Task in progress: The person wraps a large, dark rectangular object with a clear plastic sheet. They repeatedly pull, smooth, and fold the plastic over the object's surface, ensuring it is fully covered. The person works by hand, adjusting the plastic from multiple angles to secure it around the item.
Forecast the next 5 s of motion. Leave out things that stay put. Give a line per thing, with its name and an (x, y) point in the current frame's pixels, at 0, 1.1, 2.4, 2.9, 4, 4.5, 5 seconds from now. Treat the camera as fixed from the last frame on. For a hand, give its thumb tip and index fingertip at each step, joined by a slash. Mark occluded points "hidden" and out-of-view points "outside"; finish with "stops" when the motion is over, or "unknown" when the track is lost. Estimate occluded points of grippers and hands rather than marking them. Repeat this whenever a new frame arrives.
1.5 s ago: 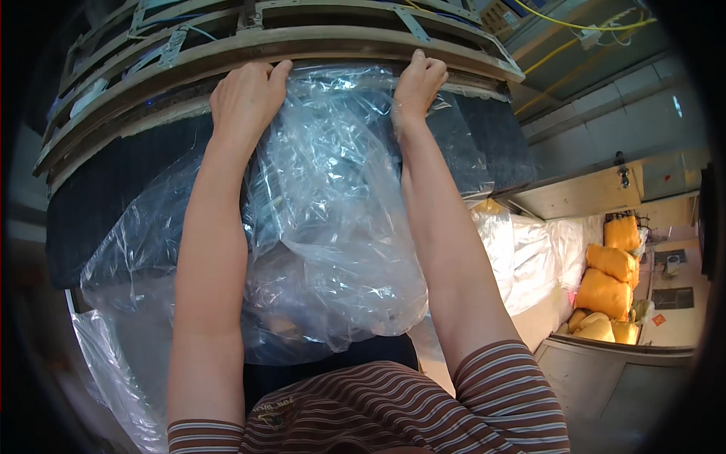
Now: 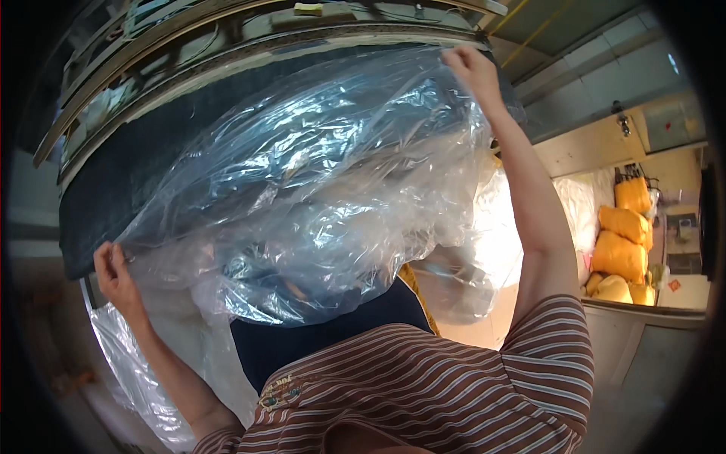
large clear plastic sheet: (312, 193) (262, 184) (259, 169) (264, 194) (325, 302) (314, 336) (246, 375)
long wooden press bar: (210, 10) (210, 10) (229, 32) outside stops
left hand: (115, 249)/(112, 246) (59, 312)/(57, 299) (64, 166)/(70, 168) (51, 269)/(54, 264) (354, 206)/(359, 195) (325, 270)/(336, 256) unknown
right hand: (448, 56)/(450, 57) outside (415, 10)/(422, 24) (381, 69)/(396, 66) (363, 243)/(348, 220) (356, 302)/(341, 292) (459, 150)/(454, 152)

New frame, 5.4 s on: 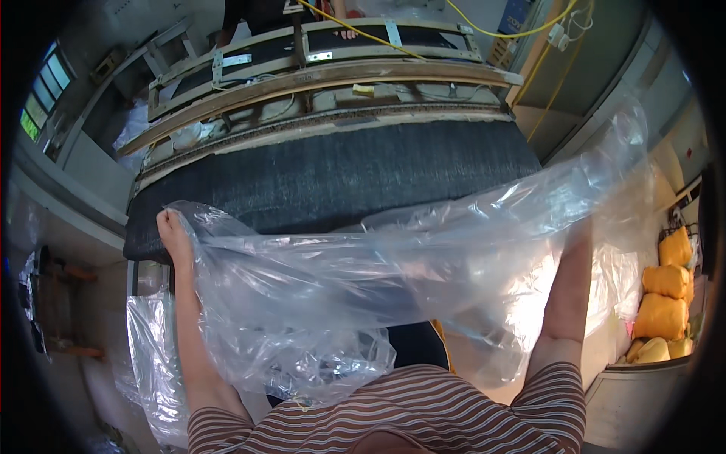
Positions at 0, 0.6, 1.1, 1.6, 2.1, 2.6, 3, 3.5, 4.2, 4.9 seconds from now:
large clear plastic sheet: (357, 278) (385, 225) (290, 271) (298, 274) (295, 262) (343, 261) (344, 248) (380, 239) (368, 240) (344, 262)
left hand: (167, 211)/(169, 210) (130, 220)/(127, 223) (134, 202)/(131, 203) (141, 187)/(141, 188) (141, 186)/(142, 185) (157, 178)/(156, 176) (141, 188)/(140, 186) (127, 201)/(126, 202) (121, 213)/(118, 213) (72, 253)/(73, 249)
right hand: (606, 148)/(604, 111) (521, 131)/(530, 123) (479, 105)/(475, 103) (321, 273)/(324, 257) (470, 219)/(458, 211) (636, 208)/(641, 189) (516, 214)/(526, 182) (582, 134)/(596, 115) (538, 149)/(542, 143) (480, 172)/(486, 170)

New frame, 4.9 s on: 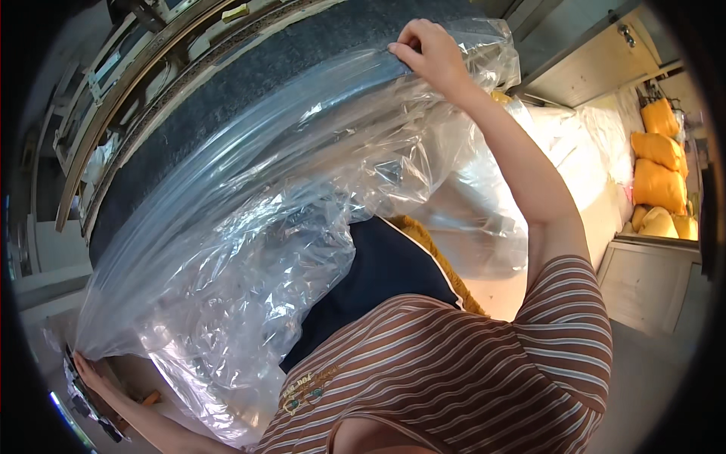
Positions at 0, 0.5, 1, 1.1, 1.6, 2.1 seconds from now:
large clear plastic sheet: (278, 216) (206, 232) (229, 200) (229, 197) (224, 207) (235, 183)
long wooden press bar: (176, 31) (176, 31) (176, 31) (176, 31) (190, 63) (186, 40)
left hand: (76, 357)/(75, 351) (70, 322)/(69, 315) (83, 230)/(84, 230) (82, 225)/(84, 225) (79, 247)/(82, 245) (75, 281)/(76, 278)
right hand: (396, 49)/(405, 45) outside outside outside outside outside

